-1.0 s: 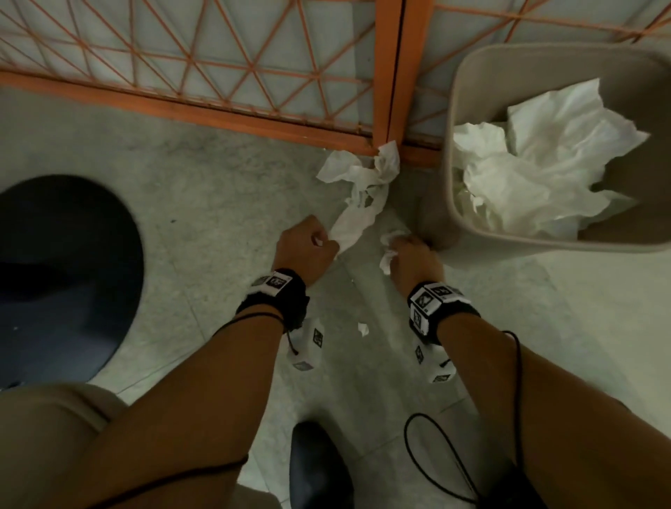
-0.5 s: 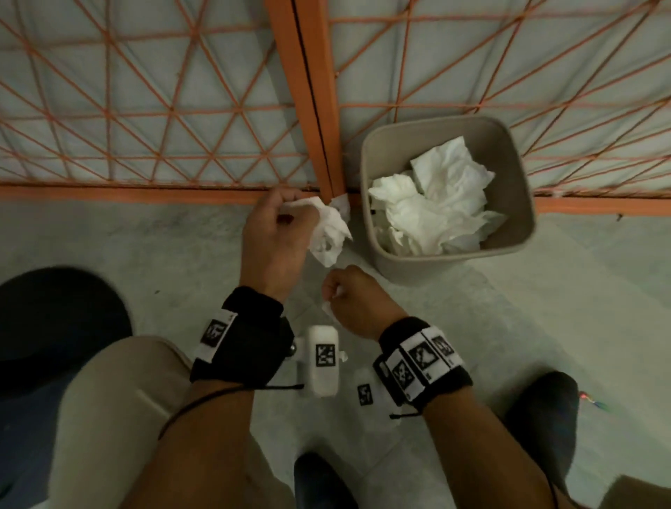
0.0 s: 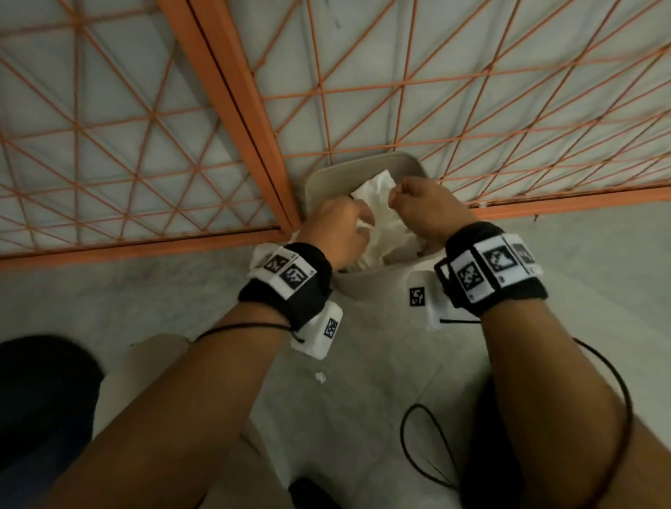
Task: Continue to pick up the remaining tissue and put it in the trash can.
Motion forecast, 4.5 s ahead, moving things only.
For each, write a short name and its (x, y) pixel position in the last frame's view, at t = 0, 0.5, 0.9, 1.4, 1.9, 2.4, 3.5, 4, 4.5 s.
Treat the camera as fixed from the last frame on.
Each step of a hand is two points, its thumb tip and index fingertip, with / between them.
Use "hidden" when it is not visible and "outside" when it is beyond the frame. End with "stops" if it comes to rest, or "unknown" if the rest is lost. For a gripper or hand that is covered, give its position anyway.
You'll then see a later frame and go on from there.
long twisted white tissue: (285, 247) (285, 247) (285, 247) (281, 254) (276, 272) (289, 268) (276, 334) (223, 293) (348, 180)
crumpled white tissue wad: (289, 272) (289, 272) (289, 272) (292, 282) (316, 319) (352, 330) hidden hidden hidden
left hand: (364, 228)/(374, 221) (254, 234)/(257, 223) (273, 269)/(272, 254) (277, 270)/(277, 252) (267, 288)/(267, 291) (289, 282)/(279, 264) (269, 321)/(282, 316) (248, 260)/(250, 259) (358, 195)/(373, 192)
right hand: (393, 196)/(388, 211) (340, 197)/(334, 179) (269, 306)/(266, 299) (301, 299)/(293, 290) (329, 314)/(320, 317) (336, 330)/(340, 335) (324, 379)/(327, 369) (294, 354)/(301, 356) (401, 197)/(392, 210)

